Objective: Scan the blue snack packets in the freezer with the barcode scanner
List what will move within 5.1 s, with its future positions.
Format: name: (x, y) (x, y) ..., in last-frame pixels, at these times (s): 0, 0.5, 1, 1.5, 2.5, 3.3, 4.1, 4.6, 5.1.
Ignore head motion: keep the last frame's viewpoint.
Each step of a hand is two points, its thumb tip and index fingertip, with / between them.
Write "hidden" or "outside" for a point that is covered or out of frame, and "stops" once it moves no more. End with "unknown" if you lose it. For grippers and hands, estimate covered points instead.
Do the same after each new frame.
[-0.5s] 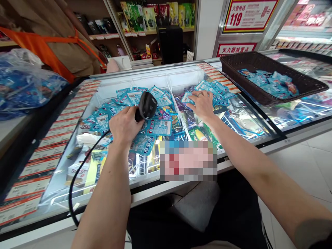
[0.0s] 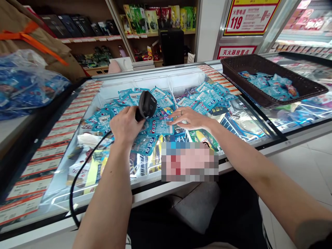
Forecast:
black barcode scanner: (146, 106) (147, 106) (148, 107) (151, 107) (164, 111) (159, 109) (156, 109) (149, 108) (148, 107)
blue snack packet: (162, 127) (172, 116) (182, 106) (185, 98) (188, 95) (193, 94) (191, 100) (196, 94) hidden
left hand: (145, 118)/(139, 111) (146, 117)/(140, 111) (146, 118)/(141, 111) (148, 119)/(143, 110) (157, 121)/(156, 113) (153, 119)/(152, 111) (151, 120)/(147, 113) (146, 119)/(142, 111) (145, 118)/(141, 111)
right hand: (178, 125)/(171, 127) (177, 122)/(174, 110) (181, 109)/(183, 103) (186, 99)/(188, 100) (185, 100)/(188, 97) (193, 97)/(196, 96) (185, 110)/(182, 105) (192, 103)/(190, 99) (172, 115)/(167, 107)

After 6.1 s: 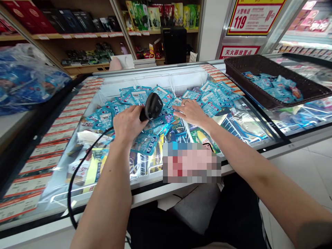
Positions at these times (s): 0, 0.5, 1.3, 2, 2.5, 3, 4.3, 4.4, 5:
black barcode scanner: (152, 107) (152, 107) (162, 112) (164, 112) (163, 111) (151, 105) (137, 101) stops
blue snack packet: (176, 105) (178, 106) (184, 98) (184, 97) (186, 97) (200, 95) stops
blue snack packet: hidden hidden hidden hidden hidden hidden (155, 107) (155, 107) (166, 105)
left hand: (148, 118)/(145, 111) (148, 118)/(144, 111) (156, 121)/(155, 113) (157, 122)/(156, 114) (157, 121)/(155, 113) (148, 116)/(143, 110) (137, 113)/(131, 106) stops
right hand: (174, 112)/(174, 106) (176, 113)/(184, 102) (188, 98)/(189, 93) (187, 98)/(190, 94) (188, 97)/(192, 92) (203, 91)/(205, 86) (169, 120)/(161, 110) (167, 123)/(158, 113) (170, 120)/(169, 113)

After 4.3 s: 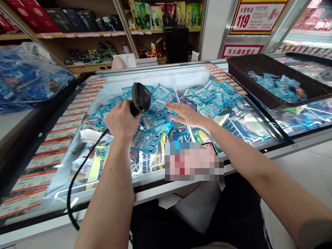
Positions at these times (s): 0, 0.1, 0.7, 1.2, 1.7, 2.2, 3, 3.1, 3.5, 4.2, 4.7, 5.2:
black barcode scanner: (140, 99) (140, 98) (140, 98) (142, 99) (149, 101) (163, 109) (166, 111) (166, 111) (166, 111) (158, 105) (152, 103) (142, 99)
blue snack packet: (158, 105) (158, 105) (168, 104) (176, 105) (179, 101) (186, 96) (186, 96) (186, 96) (186, 96) (205, 87) (206, 90) (210, 87)
left hand: (139, 111)/(134, 104) (139, 112)/(133, 104) (139, 113)/(133, 105) (141, 112)/(135, 105) (146, 115)/(142, 106) (158, 119)/(156, 110) (159, 120)/(157, 113) (159, 120)/(157, 114) (160, 121)/(157, 114) (152, 116)/(150, 108) (148, 116)/(143, 108) (143, 113)/(135, 105)
right hand: (171, 118)/(163, 109) (169, 122)/(161, 112) (172, 119)/(171, 112) (181, 106)/(182, 102) (183, 108)/(186, 94) (192, 98)/(190, 92) (192, 96)/(190, 91) (192, 97)/(191, 91) (193, 96)/(191, 91) (210, 87)/(212, 81) (203, 92)/(208, 89) (189, 102)/(188, 94)

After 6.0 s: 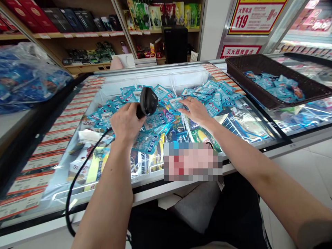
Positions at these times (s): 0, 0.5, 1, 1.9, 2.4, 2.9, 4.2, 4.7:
black barcode scanner: (147, 102) (150, 104) (154, 104) (166, 114) (166, 114) (166, 114) (154, 105) (150, 104)
blue snack packet: (177, 104) (179, 104) (182, 100) (184, 99) (185, 98) (185, 98) (196, 92) (195, 97)
left hand: (145, 115)/(140, 107) (148, 115)/(143, 108) (150, 116)/(147, 109) (159, 123)/(159, 115) (158, 123)/(158, 115) (158, 123)/(158, 115) (149, 117)/(146, 109) (147, 116)/(142, 109)
right hand: (178, 110)/(179, 104) (182, 108)/(182, 98) (183, 106)/(185, 93) (185, 103)/(189, 92) (186, 103)/(189, 92) (185, 103)/(189, 93) (196, 95)/(200, 85) (188, 105)/(192, 96)

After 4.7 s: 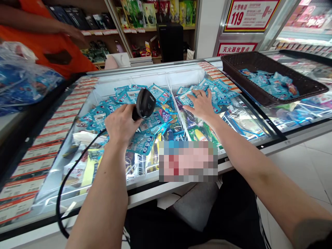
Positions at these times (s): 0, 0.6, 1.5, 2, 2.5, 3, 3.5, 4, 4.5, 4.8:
black barcode scanner: (144, 104) (136, 100) (139, 101) (142, 103) (156, 109) (159, 111) stops
blue snack packet: (149, 122) (149, 122) (164, 115) (174, 106) (177, 97) (179, 96) (178, 96) (179, 96) (179, 95) (181, 94)
left hand: (141, 117)/(137, 109) (135, 114)/(130, 106) (137, 116)/(131, 107) (140, 117)/(134, 108) (149, 119)/(148, 112) (152, 121)/(151, 113) stops
right hand: (184, 104)/(188, 95) (172, 113)/(167, 103) (168, 118)/(167, 105) (174, 113)/(176, 99) (182, 99)/(182, 93) (184, 98)/(184, 92) (183, 98)/(184, 92) (183, 97)/(184, 91) (184, 97)/(184, 91) (185, 96)/(186, 88)

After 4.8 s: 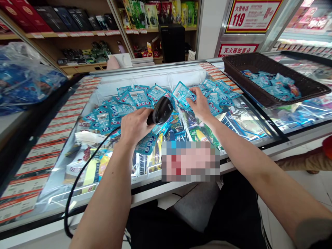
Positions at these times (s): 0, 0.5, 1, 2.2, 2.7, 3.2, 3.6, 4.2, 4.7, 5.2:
black barcode scanner: (161, 111) (155, 108) (152, 108) (134, 102) (134, 104) (138, 106) (141, 108) (146, 109) (155, 113) (156, 113)
blue snack packet: (184, 94) (195, 94) (192, 96) hidden hidden hidden hidden hidden hidden hidden
blue snack packet: hidden (161, 94) (161, 94) (161, 94) (160, 97) (168, 102) (168, 102) (173, 105) (175, 97) (175, 97)
left hand: (154, 121)/(153, 113) (148, 118)/(147, 110) (147, 120)/(144, 111) (131, 116)/(126, 108) (130, 116)/(126, 109) (133, 118)/(130, 110) (136, 118)/(134, 111) (142, 120)/(139, 112) (147, 122)/(147, 113) (148, 122)/(148, 114)
right hand: (187, 96)/(188, 89) (190, 97)/(194, 87) (185, 107)/(185, 97) (172, 111)/(164, 104) (157, 111)/(154, 102) (166, 108)/(170, 107) (164, 110)/(170, 101) (173, 109)/(175, 99) (182, 97)/(179, 89) (181, 98)/(179, 90)

